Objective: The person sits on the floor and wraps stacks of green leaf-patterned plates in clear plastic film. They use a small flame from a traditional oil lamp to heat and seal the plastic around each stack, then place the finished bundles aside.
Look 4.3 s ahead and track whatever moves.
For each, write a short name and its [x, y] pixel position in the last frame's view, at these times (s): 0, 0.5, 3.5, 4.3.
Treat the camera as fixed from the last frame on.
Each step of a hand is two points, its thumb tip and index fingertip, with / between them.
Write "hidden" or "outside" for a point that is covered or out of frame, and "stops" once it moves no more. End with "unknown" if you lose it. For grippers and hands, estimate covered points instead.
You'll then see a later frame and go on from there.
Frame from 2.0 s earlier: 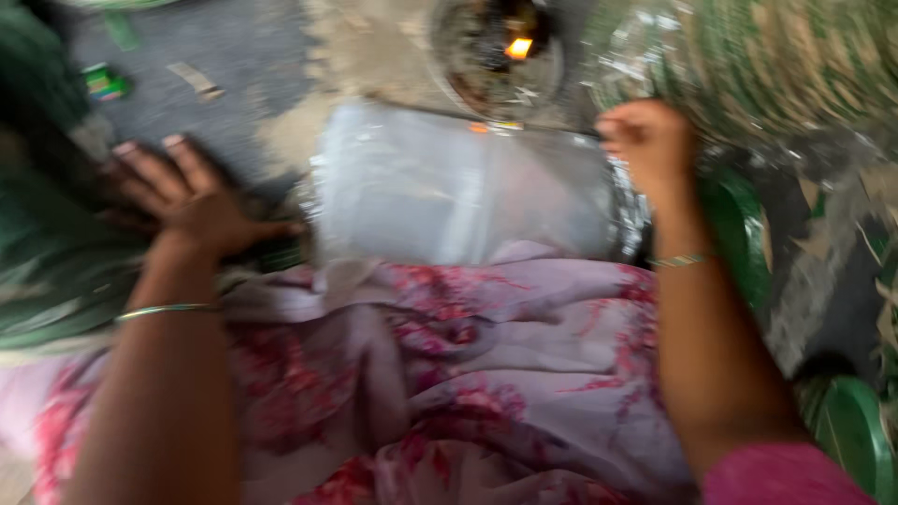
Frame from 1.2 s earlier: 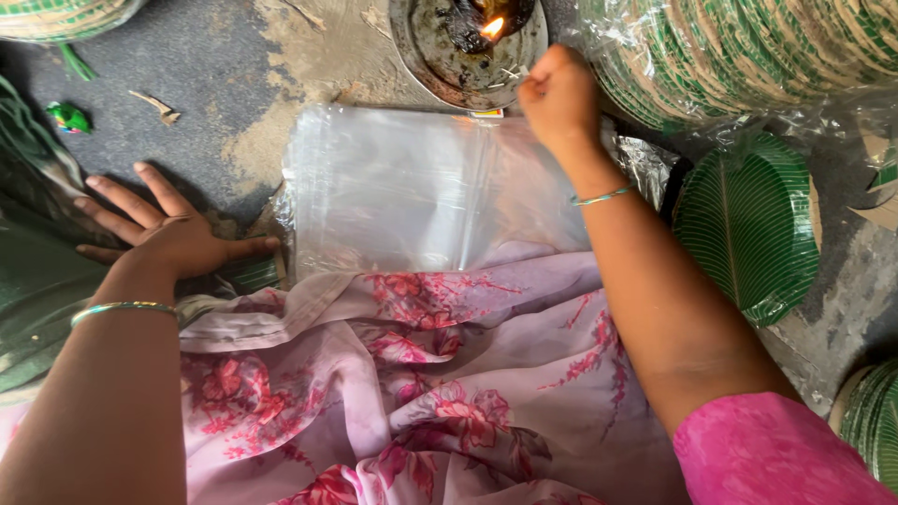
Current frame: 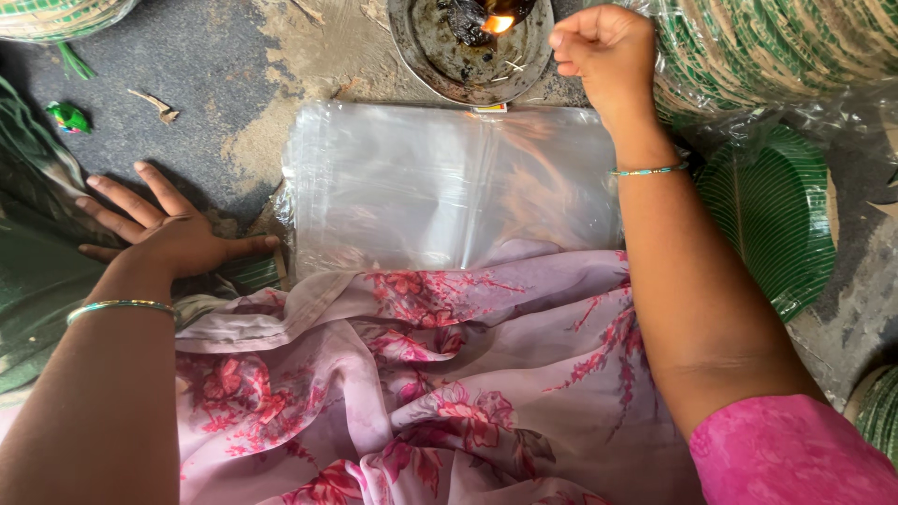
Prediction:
left hand: [276, 245]/[135, 169] [276, 244]/[134, 168] [273, 247]/[133, 168] [225, 333]/[158, 284]
right hand: [559, 40]/[559, 36] [539, 99]/[544, 95] unknown

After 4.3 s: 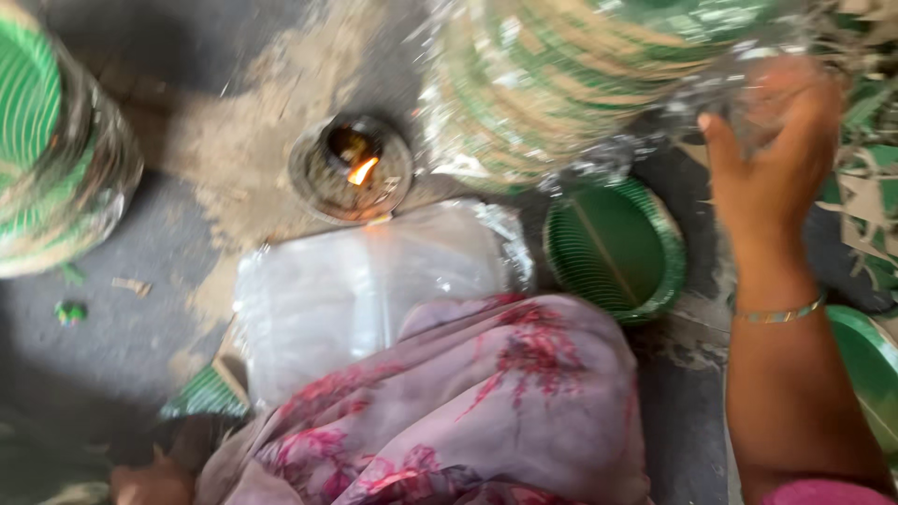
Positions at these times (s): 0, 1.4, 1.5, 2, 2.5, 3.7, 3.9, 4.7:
plastic-wrapped stack of green leaf-patterned plates: [659, 21] [540, 420] [349, 336] [248, 284] [262, 300] [241, 286] [318, 315] [311, 323]
left hand: [217, 470]/[150, 440] outside outside [215, 427]/[174, 437] [228, 378]/[245, 393] [24, 316]/[26, 308] [160, 241]/[163, 237] [179, 235]/[181, 239]

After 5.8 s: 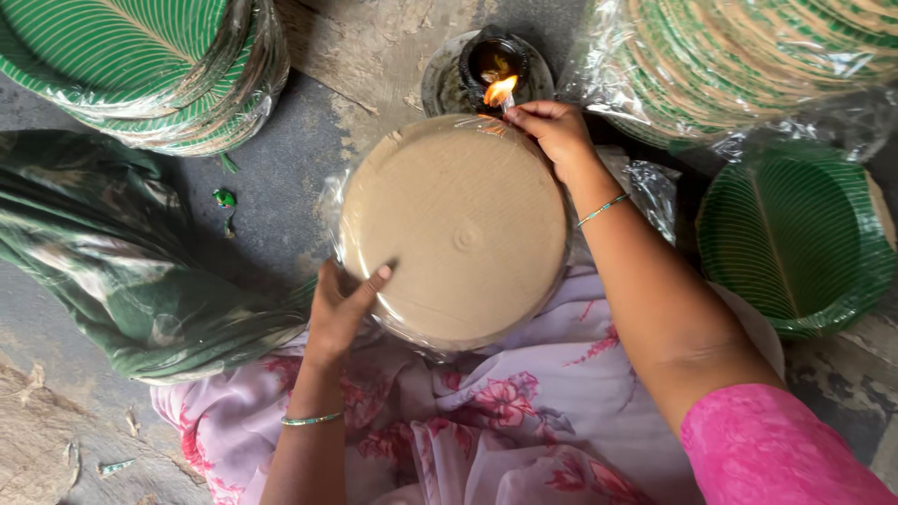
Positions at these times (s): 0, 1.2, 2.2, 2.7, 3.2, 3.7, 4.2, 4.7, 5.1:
plastic-wrapped stack of green leaf-patterned plates: [452, 231] [383, 217] [328, 101] [420, 225] [439, 224] [439, 281] [475, 251] [461, 230] [376, 243]
left hand: [387, 273]/[359, 279] [361, 328]/[356, 313] [227, 264]/[223, 250] [292, 172]/[293, 170] [318, 161]/[322, 165] [384, 204]/[382, 195] [355, 226]/[335, 221] [382, 259]/[349, 245] [292, 277]/[195, 213]
right hand: [508, 110]/[505, 110] [486, 237]/[490, 247] [500, 182]/[505, 201] [498, 122]/[492, 116] [501, 117]/[517, 103] [461, 187]/[451, 177] [500, 132]/[499, 126] [505, 109]/[503, 111] [496, 197]/[464, 143]

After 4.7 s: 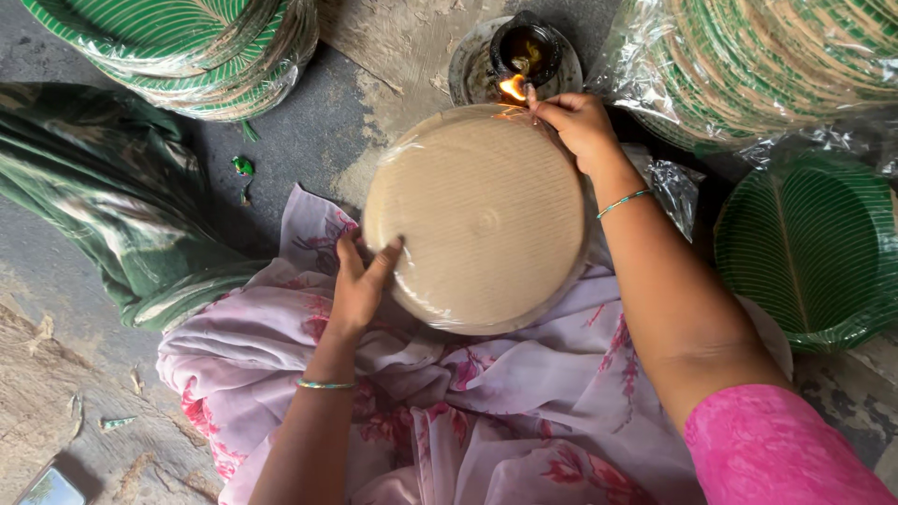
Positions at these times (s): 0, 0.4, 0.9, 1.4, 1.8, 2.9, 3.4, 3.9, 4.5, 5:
plastic-wrapped stack of green leaf-patterned plates: [476, 220] [396, 221] outside outside stops
plastic-wrapped stack of green leaf-patterned plates: hidden hidden hidden hidden outside outside [826, 118] [665, 410] [429, 217] [427, 223]
left hand: [395, 243]/[362, 227] [309, 250]/[217, 179] [350, 284]/[344, 262] [350, 319]/[348, 312] [362, 260]/[351, 261] unknown
right hand: [531, 102]/[528, 104] [520, 187]/[491, 130] outside [287, 19]/[263, 3] [568, 306]/[563, 301] outside unknown

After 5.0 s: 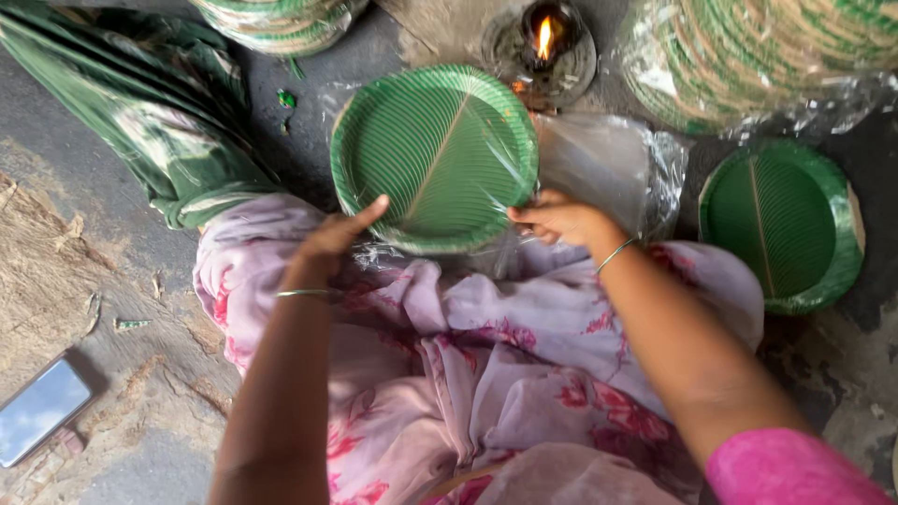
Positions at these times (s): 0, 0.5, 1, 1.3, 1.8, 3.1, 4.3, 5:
plastic-wrapped stack of green leaf-patterned plates: [435, 160] [434, 145] [542, 259] [435, 29] [475, 180] [469, 177] [529, 207] [486, 185]
left hand: [388, 199]/[387, 208] [379, 217]/[380, 223] [293, 152]/[274, 155] [314, 153]/[314, 148] [368, 100]/[368, 102] [377, 72]/[388, 69] [388, 115]/[410, 128] [429, 195]/[404, 195]
right hand: [499, 204]/[511, 213] [531, 177]/[524, 186] [698, 65]/[689, 66] [558, 143]/[551, 157] [562, 108]/[559, 100] [532, 148]/[526, 111] [573, 115]/[569, 111] [546, 92]/[544, 97]

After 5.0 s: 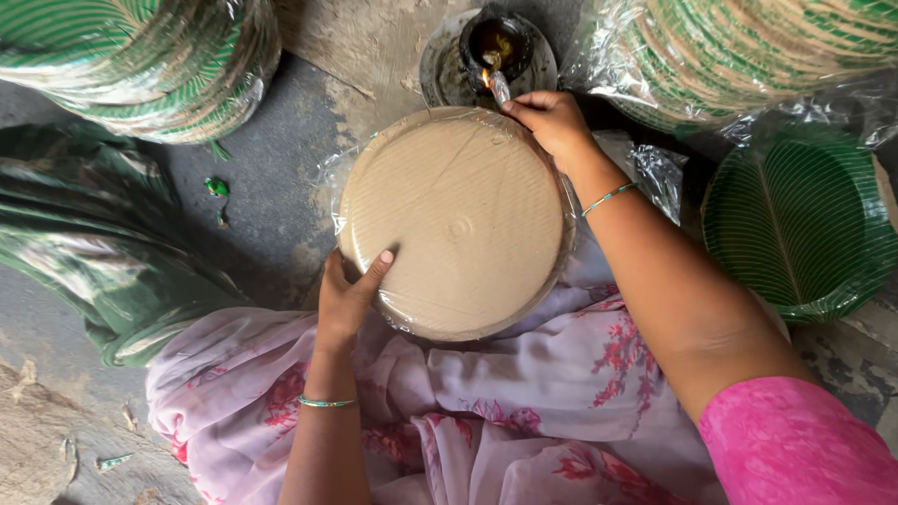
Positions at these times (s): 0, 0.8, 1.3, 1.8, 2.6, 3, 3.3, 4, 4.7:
plastic-wrapped stack of green leaf-patterned plates: [453, 224] [402, 214] [405, 198] [431, 311] [416, 228] [439, 213] [426, 220] [514, 274] [465, 260]
left hand: [390, 255]/[368, 251] [413, 340]/[371, 303] [383, 312]/[380, 292] [259, 368]/[257, 351] [271, 163]/[276, 170] [322, 145]/[319, 164] [304, 154]/[307, 169] [432, 175]/[430, 163] [331, 230]/[360, 234]
right hand: [502, 103]/[502, 106] [513, 195]/[513, 156] [509, 230]/[511, 238] [624, 239]/[618, 238] [503, 119]/[497, 114] [507, 97]/[523, 93] [499, 108]/[506, 96] [462, 218]/[464, 206] [501, 150]/[496, 138]

